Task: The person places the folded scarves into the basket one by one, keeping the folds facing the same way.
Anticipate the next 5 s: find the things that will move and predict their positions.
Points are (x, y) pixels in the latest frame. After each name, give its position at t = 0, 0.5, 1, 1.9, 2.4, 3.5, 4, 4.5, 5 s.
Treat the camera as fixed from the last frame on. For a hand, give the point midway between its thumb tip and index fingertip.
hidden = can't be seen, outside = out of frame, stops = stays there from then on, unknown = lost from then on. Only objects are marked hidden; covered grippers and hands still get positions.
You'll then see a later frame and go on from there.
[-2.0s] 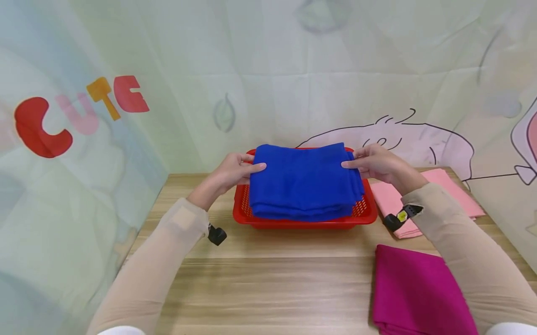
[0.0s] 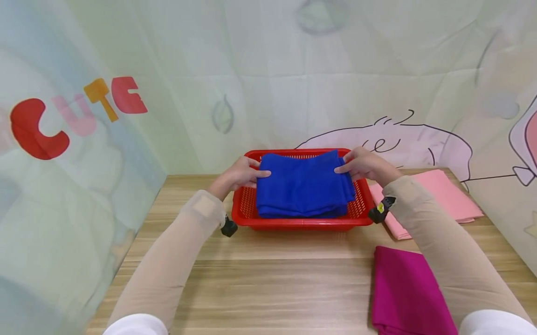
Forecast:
folded blue scarf: (303, 185) (302, 188) (303, 191) (302, 195) (302, 196) stops
left hand: (256, 169) (256, 172) (259, 173) (259, 179) (260, 181) (257, 183) (256, 178) (248, 175) (238, 171)
right hand: (325, 169) (323, 173) (322, 176) (319, 179) (318, 179) (319, 181) (317, 178) (324, 176) (337, 176)

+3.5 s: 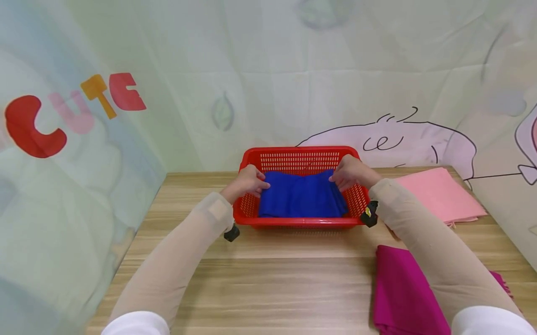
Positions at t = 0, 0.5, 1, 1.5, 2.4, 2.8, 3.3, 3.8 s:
left hand: (258, 182) (256, 176) (249, 173) (238, 170) (230, 168) (231, 171) (231, 173) (232, 176)
right hand: (320, 180) (318, 177) (325, 175) (339, 175) (355, 210) (355, 236) (354, 268) (357, 276)

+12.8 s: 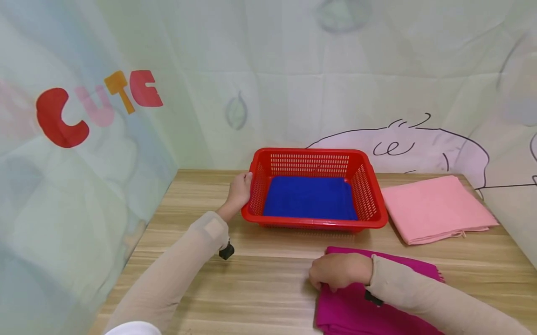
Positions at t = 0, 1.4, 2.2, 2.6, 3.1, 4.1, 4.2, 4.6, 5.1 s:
folded magenta scarf: (380, 308) (365, 309) (356, 309) (350, 309) (346, 309) (338, 309) (338, 309) (335, 309) (332, 310)
right hand: (318, 285) (307, 285) (296, 286) (291, 287) (287, 287) (280, 288) (280, 288) (278, 289) (275, 290)

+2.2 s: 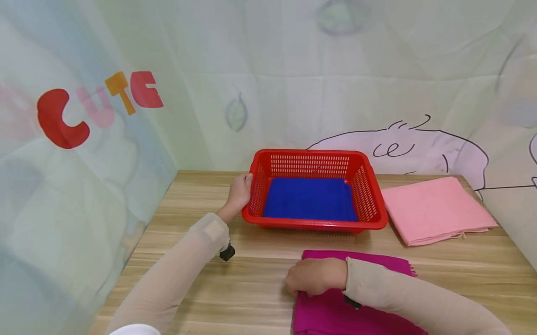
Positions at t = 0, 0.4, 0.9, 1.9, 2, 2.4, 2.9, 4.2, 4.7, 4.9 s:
folded magenta scarf: (357, 310) (351, 310) (346, 311) (338, 310) (338, 310) (336, 310) (333, 311) (324, 310) (320, 309) (319, 309)
right hand: (297, 287) (291, 289) (287, 288) (280, 289) (280, 289) (279, 291) (276, 291) (267, 293) stops

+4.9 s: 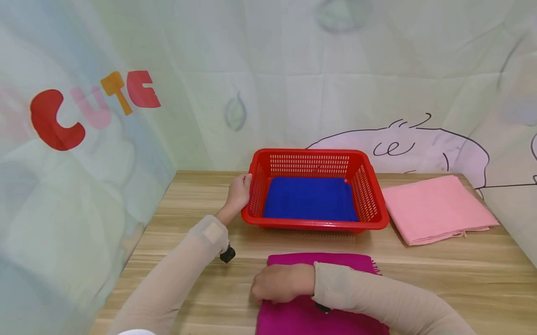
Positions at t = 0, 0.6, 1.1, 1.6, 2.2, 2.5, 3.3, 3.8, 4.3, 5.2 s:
folded magenta scarf: (321, 312) (320, 312) (322, 298) stops
left hand: (243, 178) (243, 178) (242, 177) (241, 177) (234, 183) (232, 189) (236, 214) (243, 225) (246, 234) (256, 255)
right hand: (264, 297) (262, 297) (257, 298) (258, 288) (279, 275) (287, 273) (316, 264) (334, 265) (349, 257) (364, 271)

